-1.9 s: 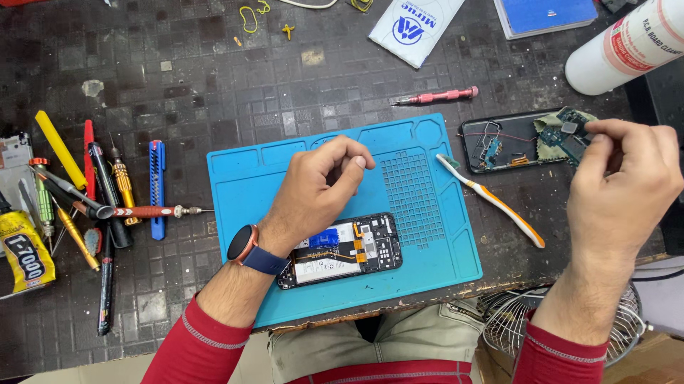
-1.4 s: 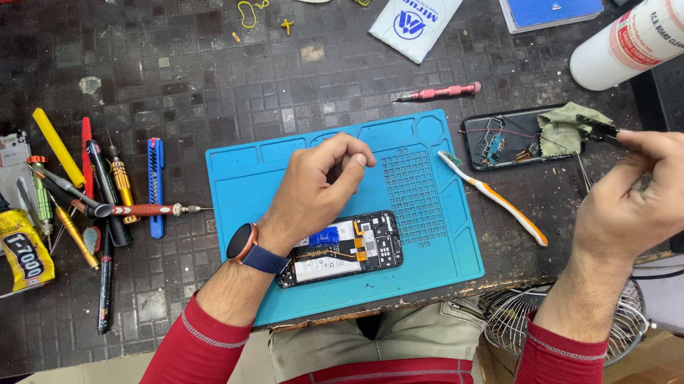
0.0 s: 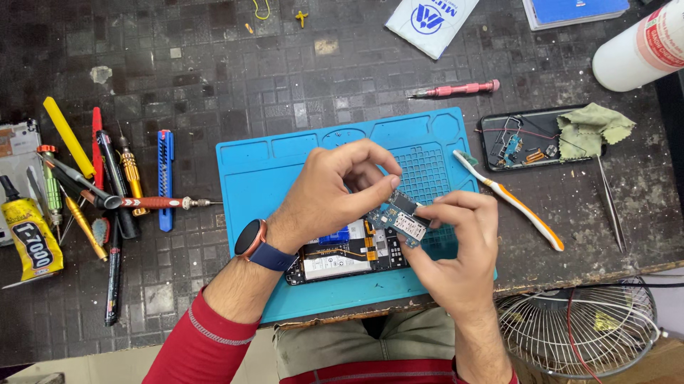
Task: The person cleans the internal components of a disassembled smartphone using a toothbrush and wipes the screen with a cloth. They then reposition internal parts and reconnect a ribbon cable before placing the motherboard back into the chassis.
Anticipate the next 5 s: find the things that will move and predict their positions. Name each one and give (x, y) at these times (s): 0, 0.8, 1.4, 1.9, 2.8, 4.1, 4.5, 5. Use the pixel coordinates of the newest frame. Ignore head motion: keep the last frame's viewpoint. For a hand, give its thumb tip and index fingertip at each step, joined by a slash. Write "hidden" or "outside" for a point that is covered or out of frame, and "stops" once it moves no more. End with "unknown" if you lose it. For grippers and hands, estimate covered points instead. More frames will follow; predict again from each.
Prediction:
phone motherboard: (400, 218) (457, 197) (423, 237) (404, 243) (456, 211) (431, 186) stops
metal tweezers: (611, 206) (611, 206) (611, 206) (611, 206) (611, 206) (502, 221) (438, 211) (440, 209)
left hand: (394, 184)/(393, 174) (389, 167)/(392, 165) (384, 161)/(388, 156) (381, 160)/(387, 155) (377, 151)/(384, 154) (371, 151)/(378, 161) (374, 188)/(364, 199) (354, 243)/(368, 201)
right hand: (411, 235)/(428, 211) (464, 207)/(484, 194) (436, 261)/(447, 238) (412, 273)/(424, 253) (470, 239)/(481, 220) (491, 227)/(503, 220) (427, 220)/(446, 207) (429, 215)/(446, 204)

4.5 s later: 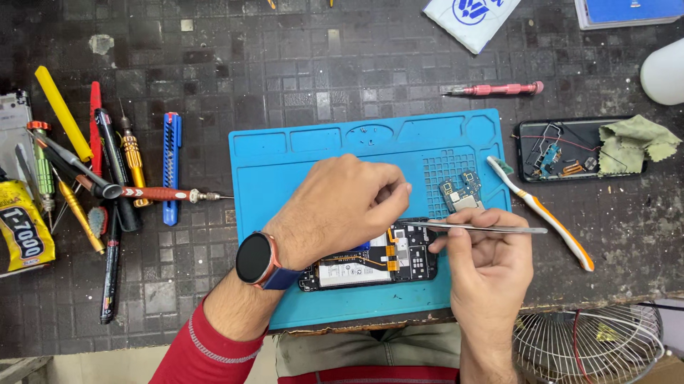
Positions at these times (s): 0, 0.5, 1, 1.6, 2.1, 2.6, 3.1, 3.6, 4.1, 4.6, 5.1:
left hand: (405, 194)/(390, 203) (377, 251)/(394, 206) stops

